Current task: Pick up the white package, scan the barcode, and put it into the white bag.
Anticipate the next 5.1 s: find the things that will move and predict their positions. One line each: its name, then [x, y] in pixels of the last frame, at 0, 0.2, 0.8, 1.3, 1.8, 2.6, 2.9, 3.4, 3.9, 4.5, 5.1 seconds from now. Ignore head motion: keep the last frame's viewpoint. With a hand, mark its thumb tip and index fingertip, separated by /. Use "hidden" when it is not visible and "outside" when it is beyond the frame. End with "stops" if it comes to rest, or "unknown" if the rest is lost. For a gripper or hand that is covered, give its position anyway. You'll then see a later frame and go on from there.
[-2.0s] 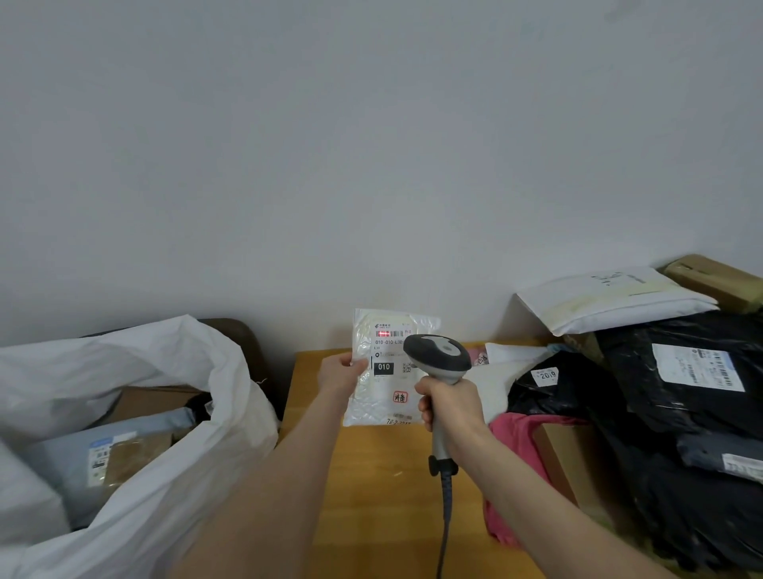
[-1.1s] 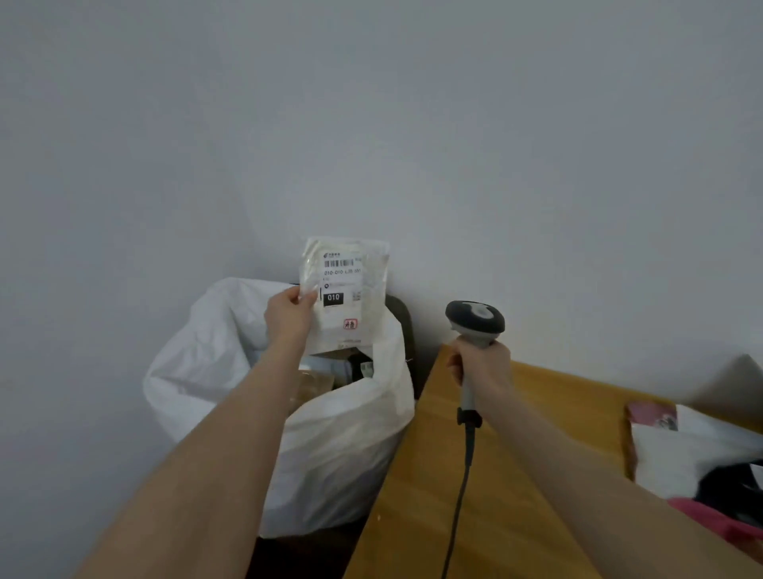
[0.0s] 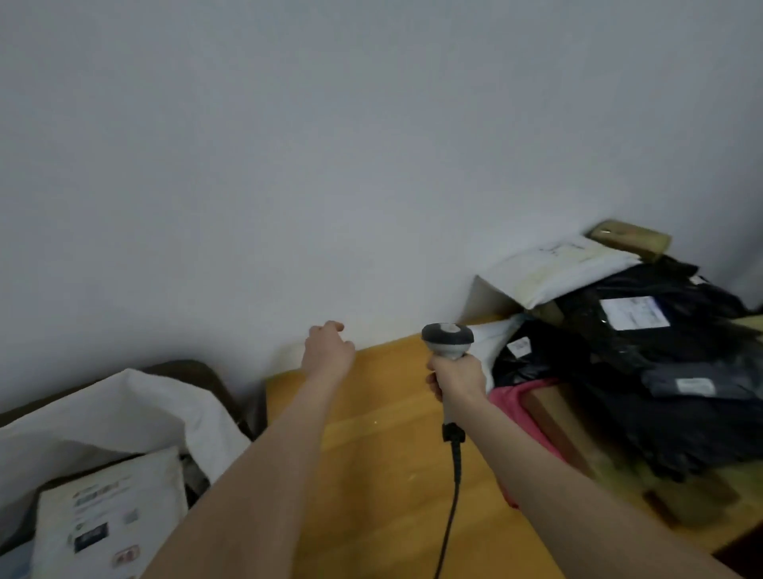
handheld barcode scanner: [448, 352] [543, 347] [676, 303] [641, 286] [639, 272] [553, 355] [516, 399] [508, 409] [512, 408] [515, 414] [513, 416]
white padded envelope with yellow tape: [558, 270] [558, 270] [558, 270] [560, 268] [543, 261] [456, 378] [424, 396] [413, 397] stops
left hand: [343, 340]/[339, 326] [442, 334]/[442, 328] [585, 312]/[550, 297] [529, 283]/[522, 294] [497, 279]/[492, 283] [391, 396]/[382, 395] [362, 413]/[355, 411] [350, 415]/[343, 413] stops
right hand: [431, 366]/[429, 373] [525, 357]/[524, 365] [654, 308]/[654, 312] [622, 294]/[624, 296] [619, 276]/[620, 281] [530, 360]/[529, 362] [496, 420]/[498, 427] [485, 433]/[495, 448] [490, 432]/[500, 446] [493, 440]/[503, 453] [491, 441]/[496, 452]

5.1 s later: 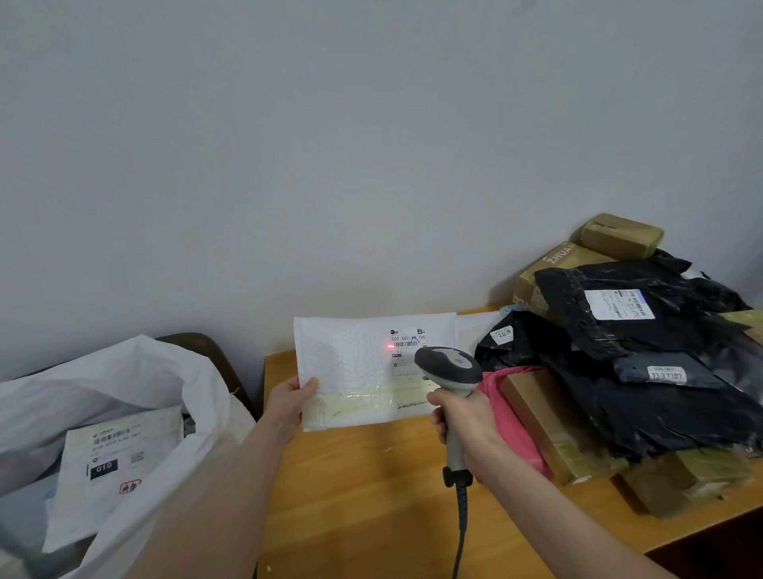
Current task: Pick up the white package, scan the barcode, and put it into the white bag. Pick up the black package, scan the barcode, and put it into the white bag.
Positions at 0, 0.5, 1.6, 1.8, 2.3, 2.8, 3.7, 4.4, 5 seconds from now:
handheld barcode scanner: [451, 381] [457, 371] [226, 394] [225, 393] [262, 376] [307, 369] [603, 352] [701, 314] [664, 319]
white padded envelope with yellow tape: [373, 370] [371, 370] [87, 441] [116, 452] [94, 476] [108, 450] stops
black package with blue-topped label: [620, 310] [620, 310] [620, 310] [620, 310] [620, 310] [620, 310] [620, 310] [598, 310] [577, 333]
left hand: [317, 382]/[317, 380] [312, 383]/[313, 384] outside [31, 453]/[26, 427] [140, 470]/[142, 430] [180, 364]/[175, 351] [521, 379]/[521, 380] [575, 313]/[564, 317] [537, 319]/[525, 315]
right hand: [430, 403]/[431, 411] [435, 392]/[436, 396] [193, 412]/[220, 411] [199, 418]/[216, 410] [247, 399]/[251, 394] [285, 372]/[287, 383] [579, 361]/[584, 369] [671, 319]/[675, 324] [638, 324]/[644, 330]

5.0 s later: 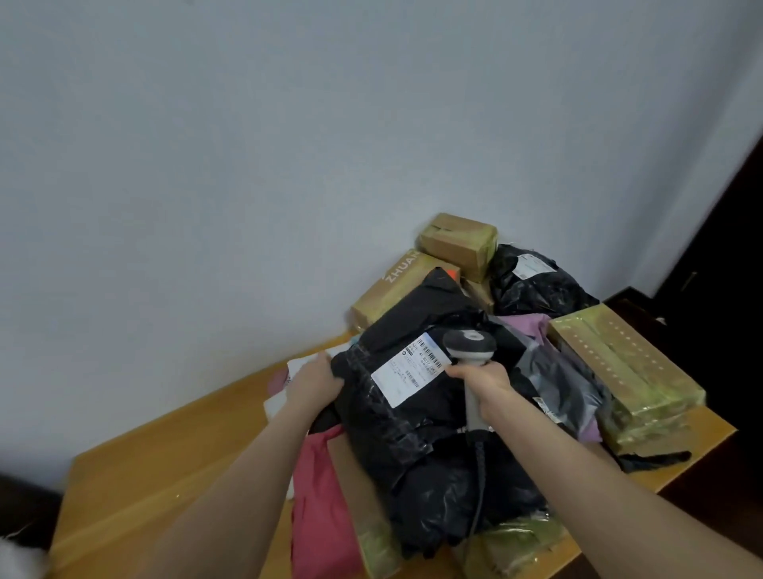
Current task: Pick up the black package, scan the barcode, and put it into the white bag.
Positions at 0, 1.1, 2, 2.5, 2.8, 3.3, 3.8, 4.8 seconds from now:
handheld barcode scanner: [470, 357] [306, 401] [75, 532] [26, 497] outside outside outside [501, 398]
black package with blue-topped label: [408, 370] [278, 356] [183, 396] [96, 391] outside outside outside outside
dark gray package: [453, 407] [453, 407] [453, 407] hidden hidden hidden hidden [444, 386]
left hand: [340, 377]/[332, 370] [185, 398]/[183, 394] [7, 494]/[15, 478] outside outside outside outside [428, 405]/[397, 381]
right hand: [439, 370]/[454, 371] [283, 423]/[286, 433] [63, 571]/outside [4, 530]/outside outside outside outside [470, 411]/[473, 422]

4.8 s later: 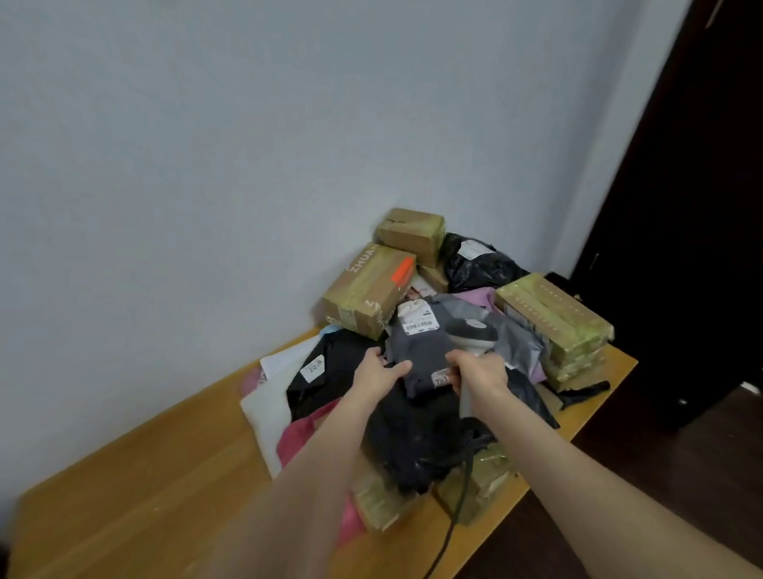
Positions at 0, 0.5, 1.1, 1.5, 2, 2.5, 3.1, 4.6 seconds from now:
handheld barcode scanner: [471, 343] [487, 334] [473, 336] [376, 354] [229, 430] [77, 544] [41, 561] [65, 472]
dark gray package: [422, 344] [434, 340] [410, 345] [304, 366] [175, 465] [75, 483] [64, 492] outside
left hand: [410, 363]/[377, 352] [415, 354]/[393, 348] [383, 355]/[388, 343] [254, 404]/[270, 369] [114, 463]/[123, 460] [19, 510]/[31, 497] [4, 516]/[15, 504] outside
right hand: [447, 359]/[451, 365] [465, 348]/[469, 354] [446, 347]/[448, 352] [334, 368]/[356, 367] [203, 473]/[219, 447] outside outside [38, 504]/[34, 517]

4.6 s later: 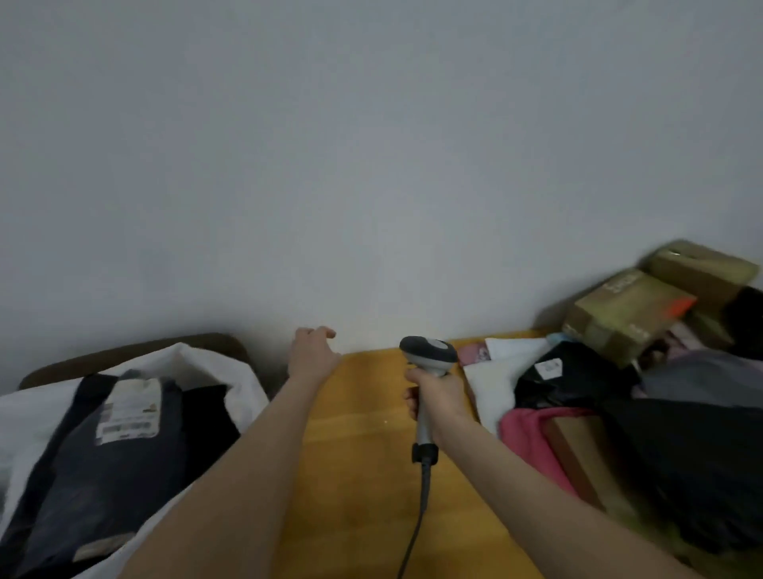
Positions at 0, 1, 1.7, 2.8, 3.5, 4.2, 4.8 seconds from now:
handheld barcode scanner: [428, 363] outside outside [708, 345] [666, 356] [584, 410] [551, 411]
crinkled black package with white label: [691, 466] [709, 428] [631, 387] [588, 359] [556, 396] [500, 399] [475, 400]
left hand: [335, 355]/[330, 333] [673, 396]/[654, 391] [604, 438]/[614, 419] [547, 319]/[536, 318] [499, 370]/[501, 371] [443, 378]/[447, 379] [423, 378]/[426, 380]
right hand: [405, 378]/[405, 385] outside [735, 379]/[738, 398] [664, 348]/[676, 355] [636, 367]/[645, 375] [560, 438]/[573, 456] [533, 440]/[537, 453]

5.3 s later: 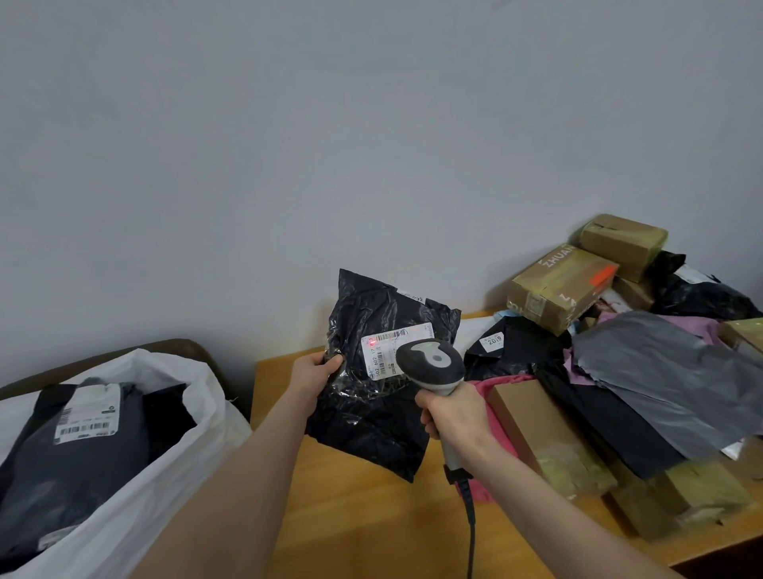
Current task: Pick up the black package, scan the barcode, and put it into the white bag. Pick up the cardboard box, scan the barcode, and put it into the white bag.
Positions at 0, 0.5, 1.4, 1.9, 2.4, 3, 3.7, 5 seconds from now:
handheld barcode scanner: [433, 375] [436, 403] [195, 375] [109, 413] [111, 422] [251, 396] [615, 435] [593, 360]
crinkled black package with white label: [379, 372] [372, 390] [115, 360] [63, 462] [20, 496] [153, 416] stops
flat plain cardboard box: [548, 437] [548, 437] [548, 437] [548, 437] [548, 437] [548, 437] [548, 437] [520, 362]
left hand: [341, 360]/[345, 362] [331, 384]/[334, 389] [10, 373]/[13, 375] outside [53, 504]/[41, 460] [167, 375]/[156, 358] [504, 425]/[482, 400] [505, 384]/[487, 356]
right hand: [420, 403]/[420, 415] [421, 431]/[423, 440] [170, 400]/[171, 406] [93, 437]/[84, 449] [79, 444]/[95, 442] [226, 398]/[223, 410] [584, 436]/[587, 451] [571, 350]/[571, 360]

